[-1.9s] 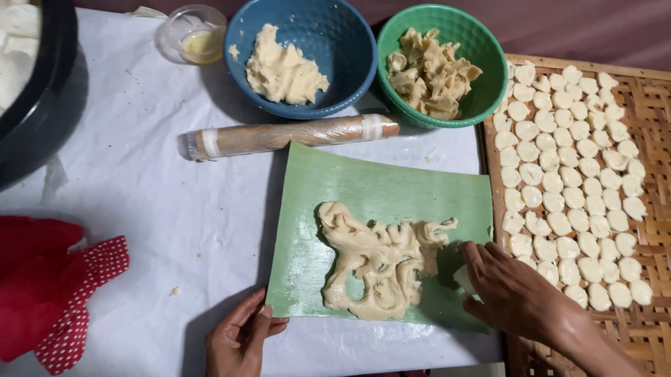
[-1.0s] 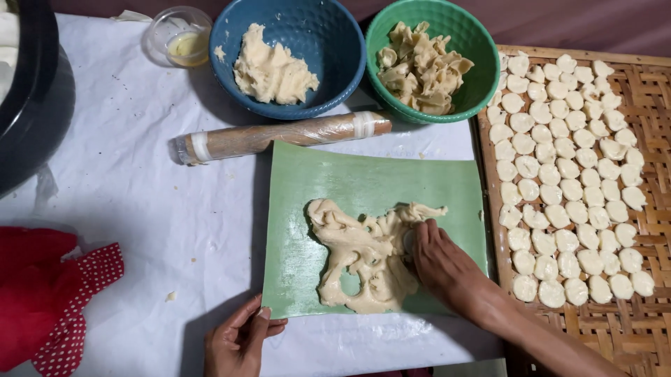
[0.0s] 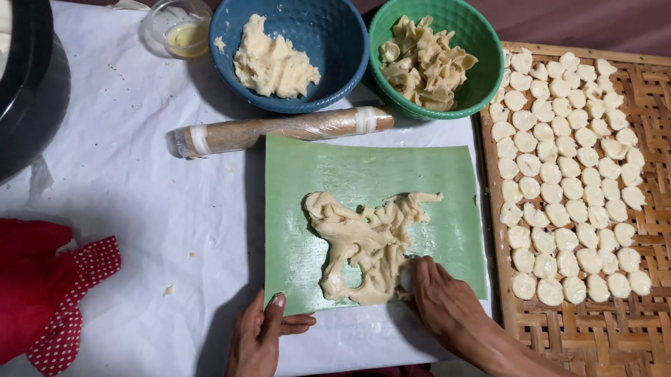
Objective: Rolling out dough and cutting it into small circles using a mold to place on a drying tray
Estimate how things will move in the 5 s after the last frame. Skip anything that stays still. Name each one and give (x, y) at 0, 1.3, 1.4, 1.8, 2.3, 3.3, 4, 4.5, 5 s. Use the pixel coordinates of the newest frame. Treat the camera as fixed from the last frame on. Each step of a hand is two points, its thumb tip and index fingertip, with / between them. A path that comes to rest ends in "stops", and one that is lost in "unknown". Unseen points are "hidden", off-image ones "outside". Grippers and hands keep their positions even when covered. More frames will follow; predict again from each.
green plastic mat: (373, 224) (379, 219) (380, 220) (376, 212) (368, 222) (372, 229) (358, 226) (365, 232) (350, 245)
plastic-wrapped wooden rolling pin: (283, 131) (283, 131) (283, 131) (283, 131) (283, 131) (283, 131) (283, 131) (292, 129) (245, 149)
small translucent plastic mold: (409, 274) (426, 275) (408, 284) (378, 221) (453, 130) (475, 140) stops
large piece of pale dough: (366, 244) (374, 230) (375, 231) (360, 213) (357, 222) (397, 204) (383, 218) (395, 226) (378, 233)
left hand: (281, 299)/(289, 284) (295, 303)/(305, 288) (296, 304)/(306, 288) (298, 302)/(308, 287) (276, 298)/(285, 284) (263, 298)/(267, 283) (254, 302)/(256, 288) (203, 176)/(221, 126) (174, 148)/(186, 126)
right hand: (417, 281)/(421, 273) (424, 291)/(438, 266) (419, 296)/(421, 279) (374, 237)/(396, 214) (446, 142)/(473, 126) (413, 215)/(415, 167) (412, 232)/(407, 206) (408, 242)/(413, 190) (441, 246)/(456, 200)

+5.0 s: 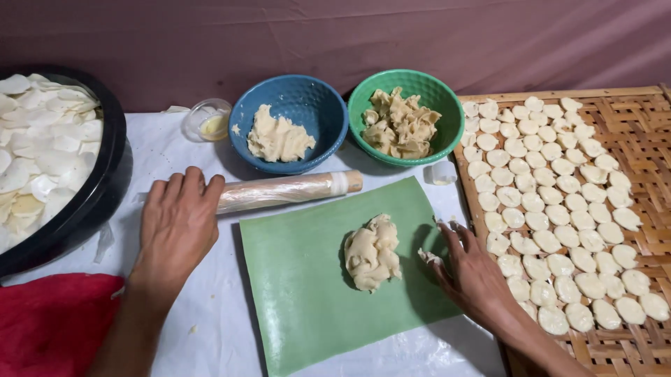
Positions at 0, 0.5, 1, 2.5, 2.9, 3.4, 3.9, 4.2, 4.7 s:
green plastic mat: (351, 270) (333, 257) stops
plastic-wrapped wooden rolling pin: (257, 195) (342, 243) (344, 257) (360, 273) (362, 311) (353, 262) (354, 268) (352, 286) (354, 283)
left hand: (203, 198)/(211, 181) (286, 258)/(316, 219) (325, 262)/(317, 227) (318, 290)/(317, 251) (306, 328)/(321, 282) (324, 240)/(301, 207) (325, 253)/(299, 216) (332, 295)/(310, 256) (295, 305)/(312, 258)
right hand: (436, 266)/(444, 222) (446, 250)/(452, 208) (387, 249)/(391, 207) (406, 293)/(402, 245) (410, 317)/(400, 263) (383, 234)/(391, 194) (385, 247)/(388, 204) (383, 301)/(393, 249) (382, 334)/(364, 287)

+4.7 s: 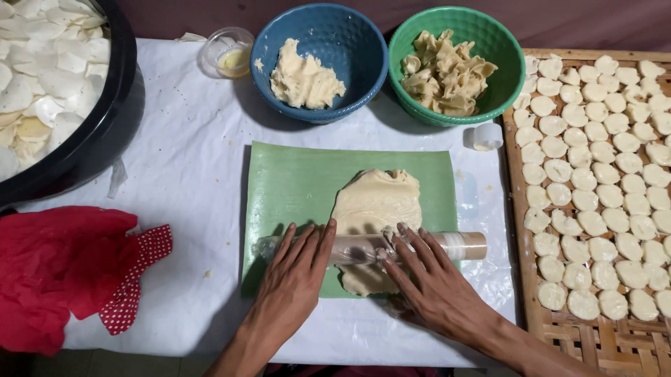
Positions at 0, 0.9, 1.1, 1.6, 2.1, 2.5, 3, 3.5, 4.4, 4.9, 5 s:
green plastic mat: (350, 222) (350, 222) (350, 222) (350, 222) (330, 188) (246, 220) stops
plastic-wrapped wooden rolling pin: (371, 249) (362, 231) (363, 214) (344, 242) (287, 212) (304, 214) (312, 197) (341, 226) (353, 227) (321, 216) (321, 219)
left hand: (309, 266)/(330, 220) (343, 244)/(318, 201) (339, 206)/(313, 167) (295, 266)/(312, 216) (236, 266)/(208, 211) (272, 251)/(252, 201) (305, 216)/(280, 187) (365, 284)/(326, 243) (335, 287)/(320, 243) (284, 260)/(278, 209) (285, 262)/(278, 212)
right hand: (396, 304)/(381, 255) (407, 234)/(403, 189) (403, 198)/(404, 155) (462, 180)/(468, 173) (434, 218)/(435, 215) (387, 276)/(375, 269) (335, 163)/(338, 156) (386, 212)/(366, 174) (398, 221)/(373, 189) (420, 228)/(417, 205) (416, 233)/(412, 218)

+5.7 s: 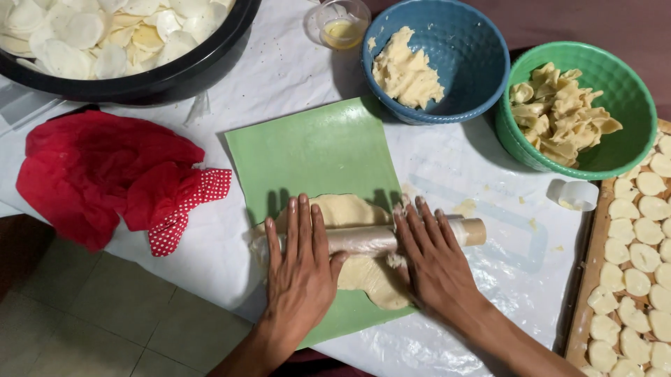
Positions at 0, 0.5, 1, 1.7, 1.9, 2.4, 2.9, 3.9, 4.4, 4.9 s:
green plastic mat: (325, 220) (325, 220) (325, 220) (325, 220) (325, 220) (325, 220) (325, 220) (330, 219) (385, 224) (402, 226)
plastic-wrapped wooden rolling pin: (367, 240) (362, 214) (359, 182) (359, 221) (359, 213) (316, 220) (337, 250) (327, 252) (289, 210) (269, 195)
left hand: (349, 252)/(314, 210) (338, 218)/(311, 176) (323, 149)/(288, 115) (319, 236)/(290, 188) (303, 252)/(310, 202) (265, 257)/(245, 205) (301, 293)/(264, 250) (276, 277)/(284, 236) (252, 278)/(219, 221) (276, 266)/(234, 230)
right hand: (384, 266)/(397, 210) (383, 218)/(382, 169) (366, 160)/(367, 123) (377, 234)/(372, 185) (370, 208)/(363, 169) (327, 187)/(324, 147) (361, 271)/(363, 214) (448, 276)/(440, 260) (513, 213)/(535, 200) (421, 101)/(432, 63)

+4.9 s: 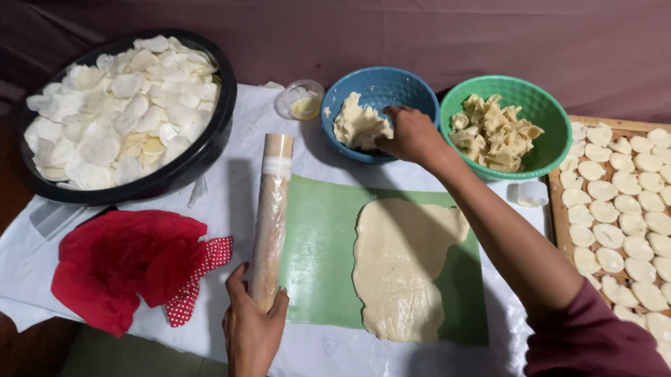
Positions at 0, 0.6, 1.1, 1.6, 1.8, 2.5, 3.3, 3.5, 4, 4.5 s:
plastic-wrapped wooden rolling pin: (269, 236) (272, 232) (287, 240) (281, 246) (277, 249) (297, 253) (299, 213) (328, 206) (337, 208) (345, 220)
rough mound of pale dough: (361, 125) (369, 122) (404, 119) (385, 115) stops
small piece of pale dough: hidden hidden (416, 84) (331, 166) (317, 205) (331, 212) (325, 203) (314, 190) stops
left hand: (281, 298)/(241, 270) (287, 299)/(252, 269) (300, 308)/(266, 277) (311, 313)/(281, 288) (312, 315)/(284, 290) (325, 323)/(299, 294) (293, 268)/(261, 232) (298, 242)/(291, 201) (318, 225)/(328, 194) (327, 241)/(319, 207)
right hand: (384, 142)/(387, 113) (384, 123)/(389, 104) (427, 71)/(425, 70) (344, 176)/(337, 147) (336, 263)/(320, 210) (373, 206)/(346, 173) (369, 238)/(360, 213) (385, 241)/(372, 209) (368, 182)/(370, 166) (369, 218)/(365, 182)

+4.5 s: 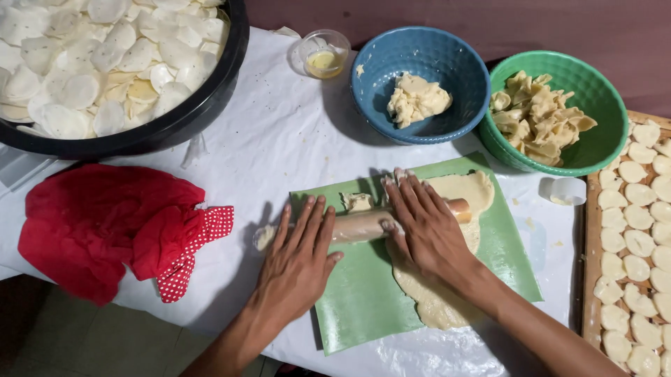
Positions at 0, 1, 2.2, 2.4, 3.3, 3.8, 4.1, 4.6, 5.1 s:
plastic-wrapped wooden rolling pin: (362, 225) (361, 232) (368, 242) (370, 186) (366, 210) (363, 225) (365, 218) stops
rough mound of pale dough: (418, 101) (418, 101) (418, 101) (418, 101) (418, 101) (418, 101) (399, 123) (418, 101) (406, 113)
left hand: (341, 249)/(331, 210) (344, 263)/(323, 220) (339, 252)/(347, 213) (332, 203)/(338, 150) (339, 195)/(329, 158) (348, 230)/(332, 188) (348, 210)/(328, 172) (352, 207)/(330, 170) (352, 212)/(325, 170)
right hand: (389, 224)/(385, 181) (394, 259)/(391, 215) (409, 246)/(408, 199) (399, 183)/(399, 152) (397, 207)/(383, 169) (424, 224)/(419, 183) (411, 119)/(389, 101) (403, 96)/(406, 85) (442, 49)/(451, 31)

